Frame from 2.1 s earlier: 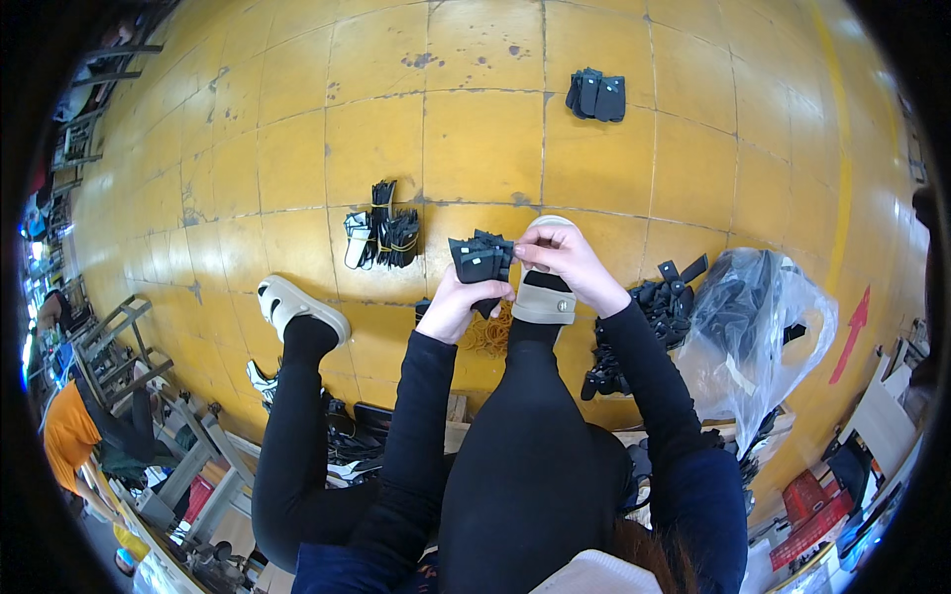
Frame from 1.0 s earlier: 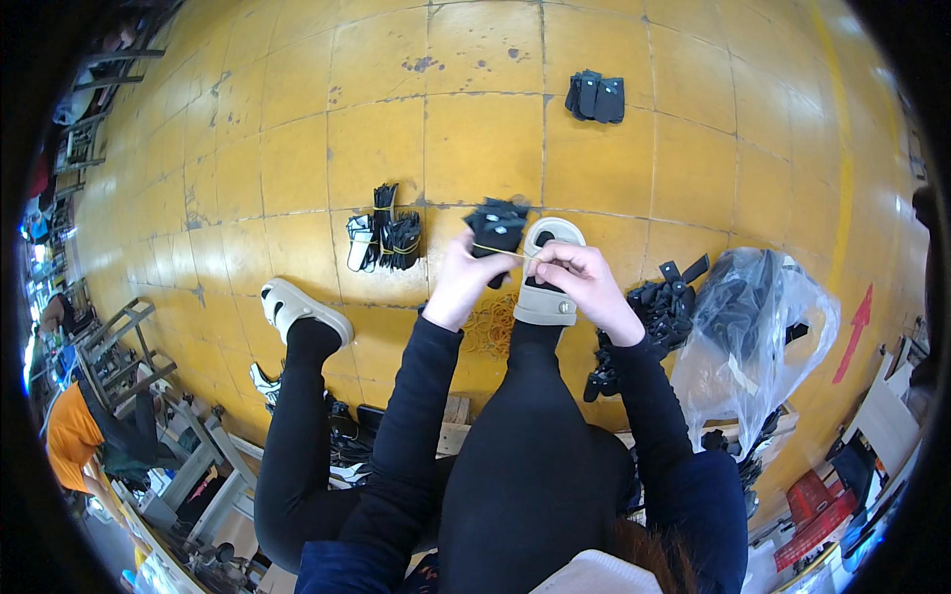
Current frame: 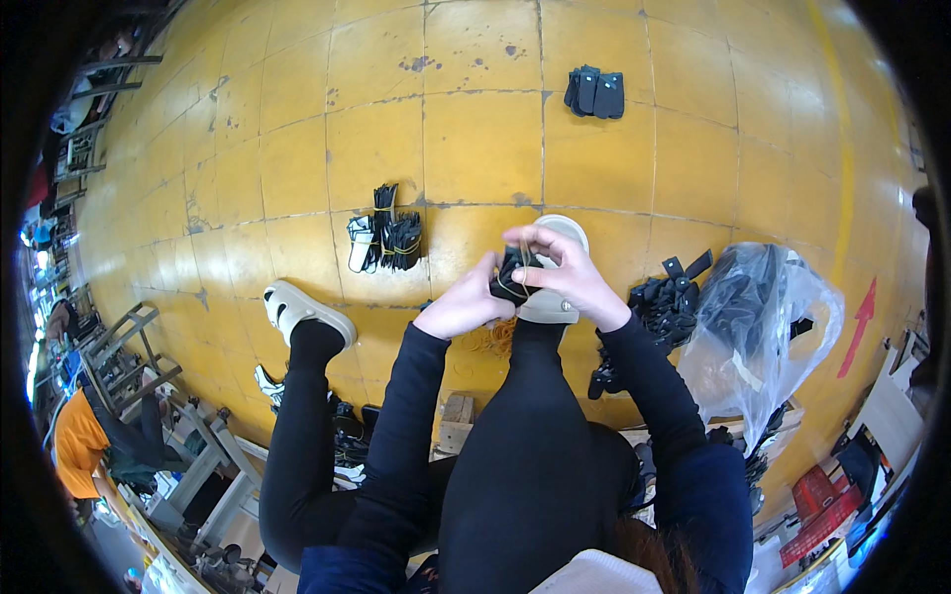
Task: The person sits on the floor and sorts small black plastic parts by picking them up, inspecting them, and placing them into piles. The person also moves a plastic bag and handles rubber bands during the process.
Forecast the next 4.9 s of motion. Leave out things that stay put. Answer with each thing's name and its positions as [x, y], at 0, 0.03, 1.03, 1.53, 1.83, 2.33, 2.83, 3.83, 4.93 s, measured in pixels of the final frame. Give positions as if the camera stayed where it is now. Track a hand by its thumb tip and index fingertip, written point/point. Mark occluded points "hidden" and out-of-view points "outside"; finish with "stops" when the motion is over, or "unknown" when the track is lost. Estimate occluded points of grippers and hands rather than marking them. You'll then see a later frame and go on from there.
banded bundle of black tabs: [516, 273] [517, 272] [369, 229] [372, 237] stops
stack of black tabs: [594, 92] [594, 92] [594, 92] [594, 92] [594, 92] [594, 92] [586, 80] [498, 251] [509, 247]
left hand: [513, 300]/[510, 256] [512, 303]/[511, 260] [380, 245]/[361, 233] [482, 244]/[487, 246] [485, 245]/[493, 249] [492, 315]/[477, 319] [504, 287]/[491, 270] [491, 231]/[503, 210] [509, 239]/[512, 216]
right hand: [513, 282]/[504, 237] [508, 287]/[501, 249] [486, 295]/[489, 296] [505, 247]/[504, 249] [522, 223]/[510, 244] [601, 91]/[629, 92] [567, 81]/[606, 81] [500, 264]/[506, 224] [518, 270]/[526, 244]

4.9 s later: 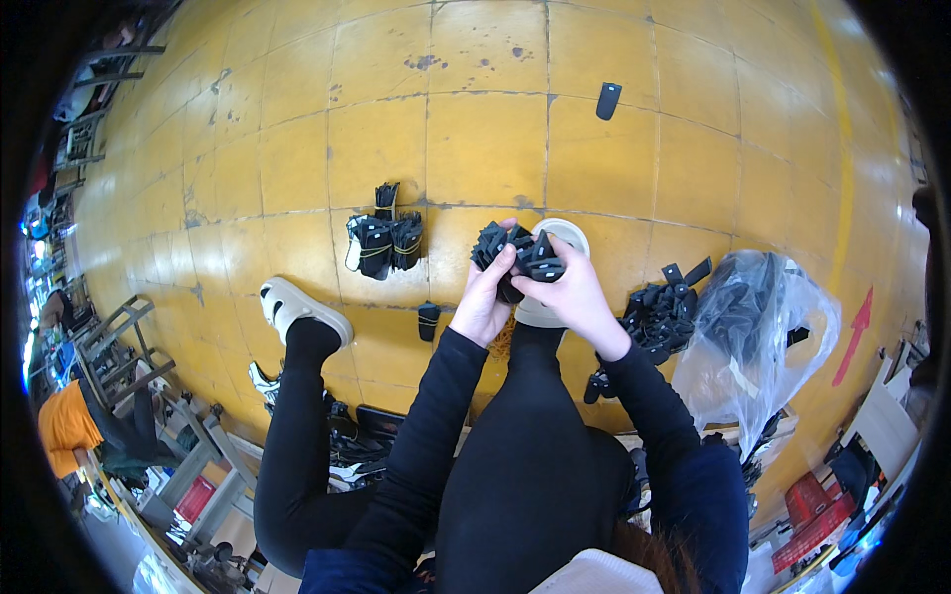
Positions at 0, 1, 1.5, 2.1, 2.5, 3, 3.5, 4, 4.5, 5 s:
stack of black tabs: [514, 257] [495, 268] [525, 331] [482, 269] [470, 271] [492, 276] [536, 290] [477, 231] [500, 318] [495, 306]
single black tab: [608, 101] [608, 101] [599, 89] [517, 297] [536, 265] hidden hidden hidden hidden hidden
yellow rubber band: hidden hidden hidden hidden hidden [594, 245] [532, 274] [541, 226] [500, 319] [492, 310]
left hand: [512, 247]/[515, 224] [513, 270]/[516, 238] [546, 366]/[555, 313] [517, 267]/[480, 233] [462, 253]/[469, 230] [518, 276]/[502, 237] [546, 324]/[552, 301] [501, 255]/[500, 204] [493, 305]/[516, 308] [479, 273]/[487, 285]
right hand: [520, 279]/[528, 253] [554, 195]/[556, 165] [594, 100]/[609, 91] [518, 299]/[513, 296] [541, 276]/[535, 246] [574, 265]/[560, 235] [517, 288]/[499, 259] [614, 223]/[597, 185] [516, 320]/[499, 287] [508, 321]/[504, 288]

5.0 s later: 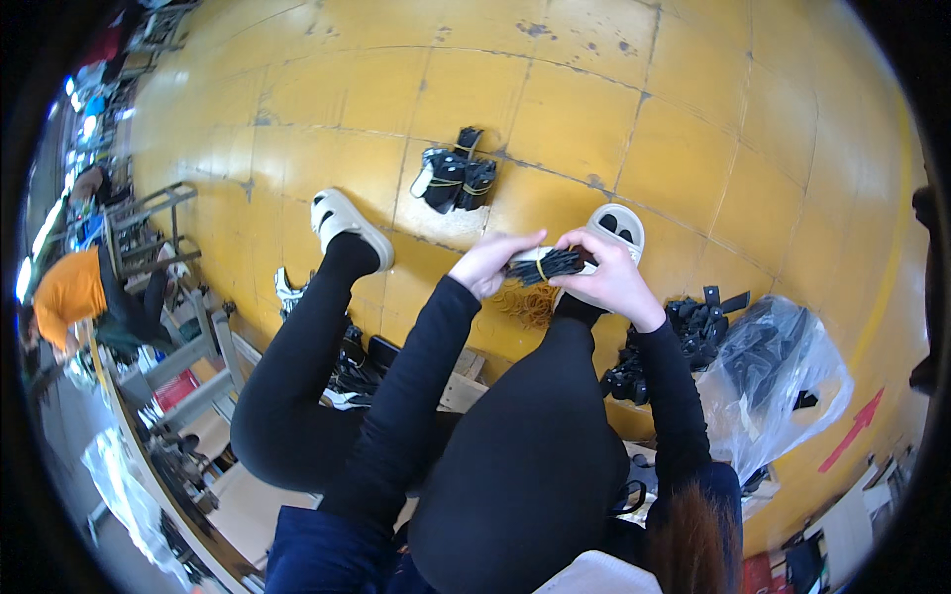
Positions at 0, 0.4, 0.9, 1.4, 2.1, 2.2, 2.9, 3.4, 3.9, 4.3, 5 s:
banded bundle of black tabs: [444, 175] [444, 175] [444, 175] [444, 175] [433, 187] [408, 202] [355, 286] [339, 289] hidden hidden hidden
stack of black tabs: [545, 264] [589, 258] [549, 184] [550, 166] [468, 146] [437, 158] [368, 251] [353, 275] hidden hidden hidden
group of banded black tab bundles: [461, 174] [461, 174] [461, 174] [461, 174] [438, 177] [411, 191] [359, 281] [338, 275] stops
thin banded bundle of black tabs: [470, 267] [470, 267] [471, 267] [484, 246] [407, 180] [381, 199] [340, 303] hidden hidden hidden hidden
yellow rubber band: [541, 267] [591, 268] [539, 177] [539, 159] [458, 140] [427, 155] hidden hidden hidden hidden hidden
left hand: [538, 230]/[541, 245] [403, 139]/[381, 126] [471, 263]/[464, 247] [489, 253]/[481, 240] [423, 179]/[423, 166] [397, 197]/[397, 185] [355, 310]/[354, 314] [355, 298]/[336, 297] [362, 279]/[351, 258] [331, 250]/[332, 231] [355, 241]/[365, 211]
right hand: [554, 280]/[559, 248] [603, 288]/[617, 230] [528, 138]/[525, 166] [538, 138]/[539, 147] [450, 123]/[444, 138] [416, 139]/[414, 151] [351, 256]/[365, 218] [332, 270]/[315, 250] [697, 323]/[702, 296] [655, 387]/[673, 375] [634, 379]/[669, 365]

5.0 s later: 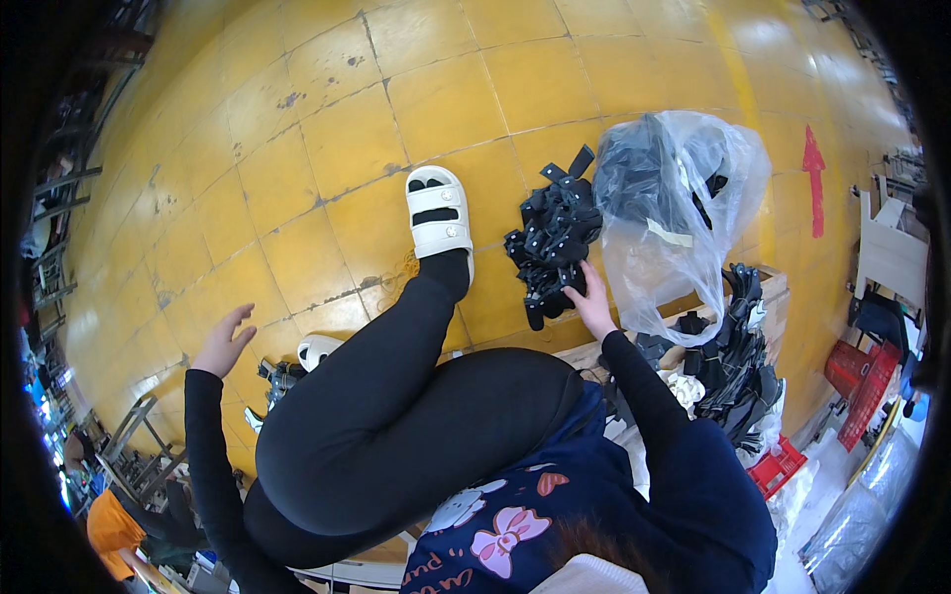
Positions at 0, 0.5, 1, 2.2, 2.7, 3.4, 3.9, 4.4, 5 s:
bunch of loose black tabs: [553, 291] [554, 292] [565, 294] [539, 295] [540, 297] [473, 173] [357, 219] [371, 210] [371, 210]
left hand: [255, 331]/[251, 306] [275, 338]/[274, 317] [269, 343]/[266, 324] [279, 353]/[276, 335] [285, 361]/[281, 342] [316, 375]/[316, 360] [339, 252]/[336, 246] [343, 237]/[336, 234] [346, 237]/[343, 230]
right hand: [563, 292]/[584, 259] [567, 286]/[581, 273] [588, 282]/[596, 272] [547, 302]/[562, 284] [549, 309]/[559, 295] [470, 191]/[477, 172] [364, 221]/[369, 191] [439, 156]/[445, 127] [533, 146]/[541, 119]

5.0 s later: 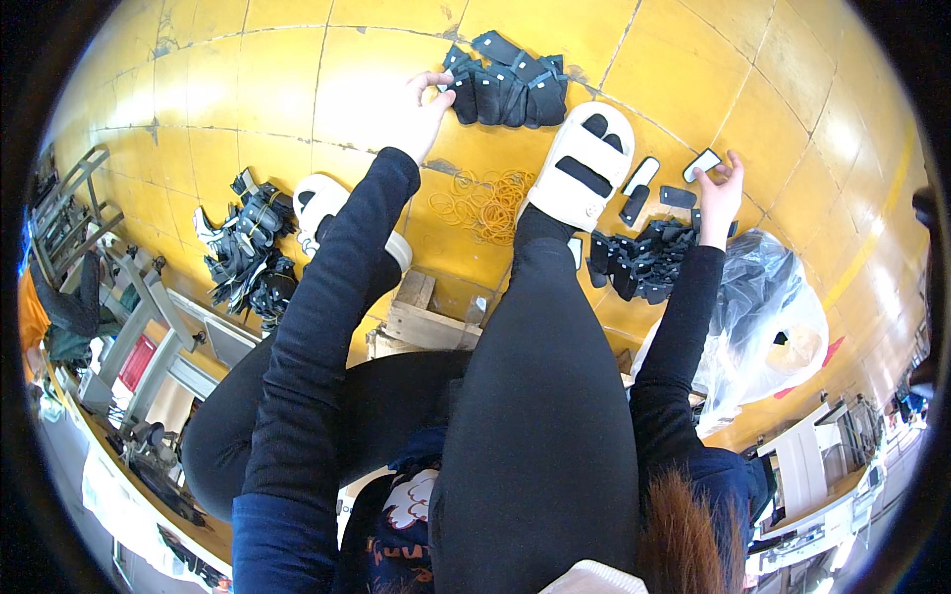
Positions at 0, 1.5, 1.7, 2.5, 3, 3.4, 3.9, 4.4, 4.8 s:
black tab with white back: [701, 165] [585, 65] stops
single black tab: [635, 205] [635, 205] [635, 205] [635, 205] [635, 205] [635, 205] [635, 205] [635, 205] [636, 166]
small stack of black tabs: hidden hidden hidden [467, 125] [453, 111] [435, 110] [428, 105] [456, 116] [481, 125]
left hand: [450, 95]/[449, 82] [512, 77]/[511, 58] [538, 87]/[545, 76] [479, 114]/[490, 109] [468, 103]/[474, 99] [445, 94]/[450, 104] [450, 94]/[440, 109] [482, 108]/[477, 119] [507, 121]/[504, 129]
right hand: [698, 169]/[723, 155] [541, 111]/[560, 94] [548, 113]/[558, 107] [550, 92]/[548, 79] [535, 96]/[530, 86] [605, 91]/[605, 78] [639, 186]/[676, 170] [643, 176]/[655, 164] [631, 176]/[646, 167]

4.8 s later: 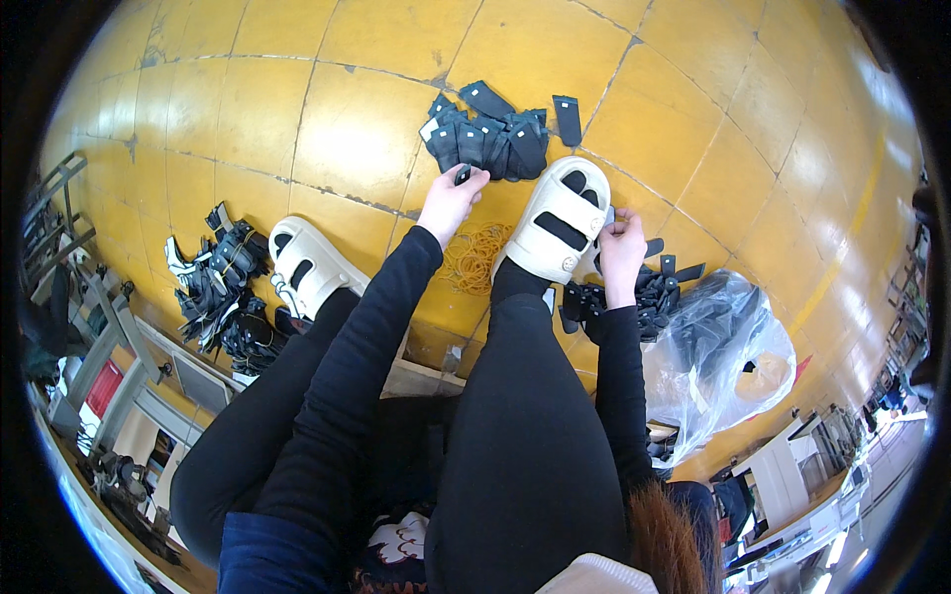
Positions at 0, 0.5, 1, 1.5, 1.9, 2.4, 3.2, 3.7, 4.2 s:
black tab with white back: [608, 220] [615, 182] hidden hidden hidden hidden hidden hidden hidden
single black tab: [611, 222] [615, 169] [609, 153] [604, 151] [550, 134] [532, 127] stops
small stack of black tabs: [462, 175] [499, 189] [467, 163] [449, 177] stops
left hand: [487, 173]/[484, 180] [539, 209]/[540, 166] [489, 161]/[497, 170] [470, 175]/[467, 191] [477, 176]/[473, 194] [467, 174]/[462, 189] stops
right hand: [603, 225]/[618, 216] [610, 187]/[616, 184] [516, 190]/[517, 173] [604, 159]/[620, 148] [569, 144]/[572, 136] [587, 283]/[591, 275] [569, 328]/[578, 332] [598, 334]/[642, 318] [616, 336]/[656, 316]

